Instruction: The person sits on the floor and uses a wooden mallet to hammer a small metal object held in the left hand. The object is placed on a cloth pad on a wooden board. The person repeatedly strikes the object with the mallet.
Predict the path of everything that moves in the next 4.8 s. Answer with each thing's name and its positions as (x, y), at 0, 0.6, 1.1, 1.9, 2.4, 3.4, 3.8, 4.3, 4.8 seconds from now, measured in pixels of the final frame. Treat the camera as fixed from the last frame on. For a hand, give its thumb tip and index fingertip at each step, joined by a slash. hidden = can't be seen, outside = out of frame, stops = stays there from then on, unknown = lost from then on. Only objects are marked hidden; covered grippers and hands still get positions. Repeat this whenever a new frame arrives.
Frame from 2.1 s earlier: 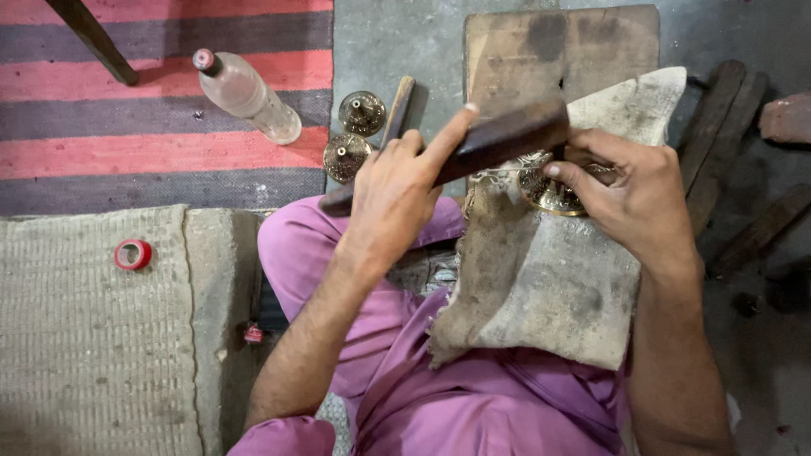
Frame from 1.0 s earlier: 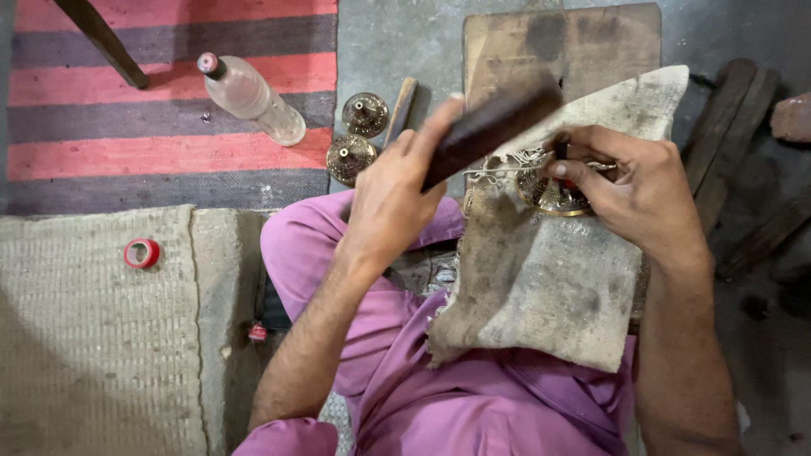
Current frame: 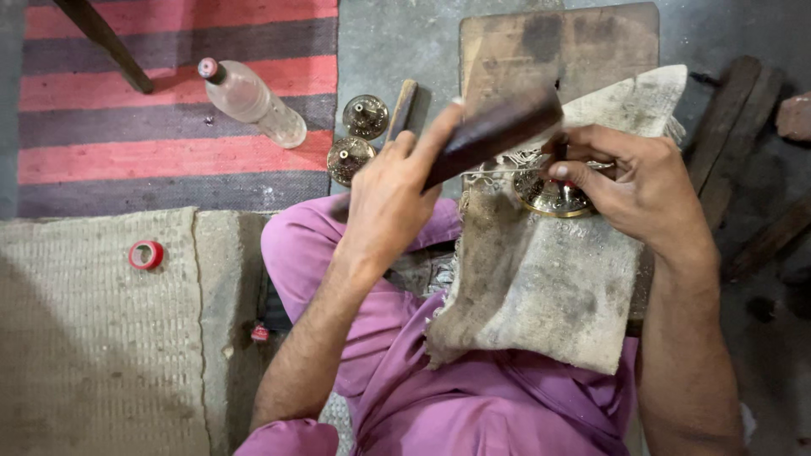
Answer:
dark wooden mallet: (459, 149) (457, 139) (458, 137) (468, 151) (470, 148) (418, 245) (433, 252) (423, 264) (423, 264)
metal punch with red tape: (561, 157) (561, 162) (561, 160) (557, 160) (557, 159) (555, 333) (608, 448) (626, 453) (575, 165)
left hand: (436, 179)/(451, 102) (441, 181)/(451, 99) (438, 179)/(455, 102) (438, 171)/(466, 96) (443, 168)/(471, 95) (415, 273)/(421, 221) (475, 246)/(446, 174) (578, 213)/(542, 128) (541, 218)/(536, 140)
right hand: (556, 170)/(551, 142) (562, 170)/(554, 142) (559, 170)/(551, 143) (558, 173)/(554, 146) (560, 172)/(554, 145) (601, 336)/(597, 331) (580, 453)/(568, 444) (608, 451)/(595, 430) (565, 169)/(565, 144)

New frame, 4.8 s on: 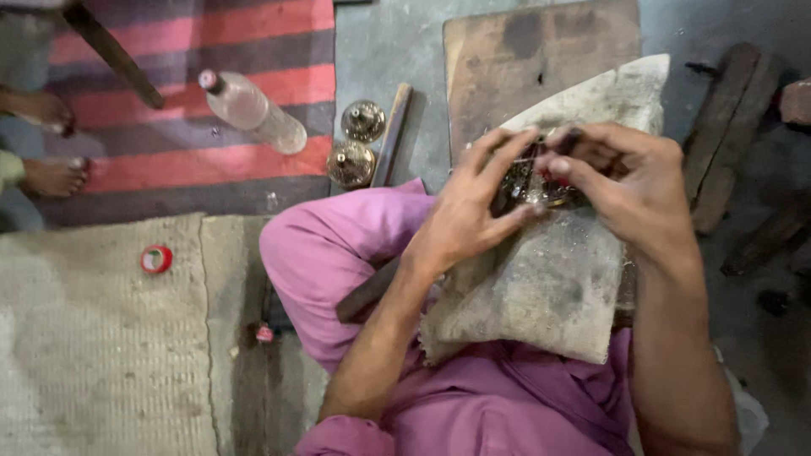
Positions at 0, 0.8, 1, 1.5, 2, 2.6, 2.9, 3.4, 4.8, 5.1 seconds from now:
dark wooden mallet: (387, 279) (409, 222) (418, 199) (431, 151) (432, 151) (432, 142) (427, 146) (440, 150) (427, 140) (439, 149)
metal punch with red tape: (563, 157) (544, 152) (544, 150) (548, 151) stops
left hand: (534, 212)/(525, 135) (434, 242)/(413, 207) (437, 218)/(421, 174) (422, 172)/(451, 100) (427, 173)/(450, 101) (422, 173)/(441, 99) (430, 172)/(437, 100) (431, 175)/(440, 101) (431, 166)/(434, 95) (417, 165)/(449, 99)
right hand: (553, 162)/(552, 138) (537, 155)/(540, 129) (536, 155)/(542, 127) (544, 154)/(547, 131) (545, 156)/(546, 136) (539, 157)/(546, 130) (544, 156)/(549, 132) (541, 155)/(544, 130) (547, 156)/(542, 129) (544, 163)/(545, 134)

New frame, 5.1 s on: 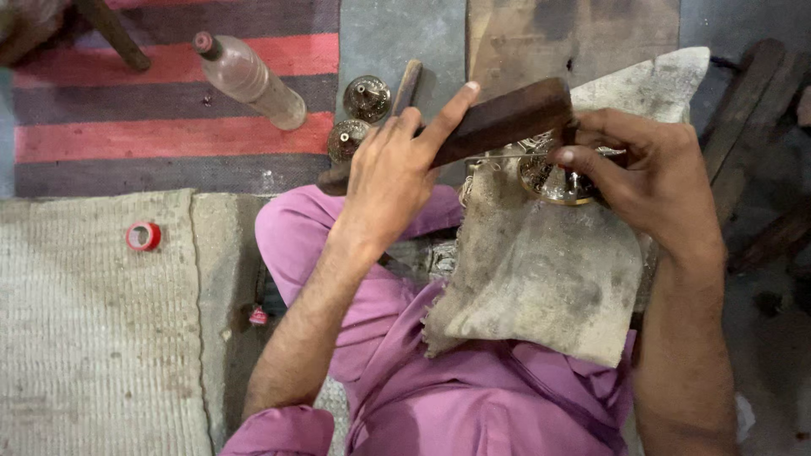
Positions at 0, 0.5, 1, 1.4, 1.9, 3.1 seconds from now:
dark wooden mallet: (459, 136) (457, 134) (455, 134) (457, 123) (467, 126) (462, 117)
left hand: (426, 149)/(470, 81) (429, 155)/(467, 80) (423, 153)/(464, 80) (426, 146)/(470, 83) (443, 152)/(471, 67) (435, 146)/(471, 64)

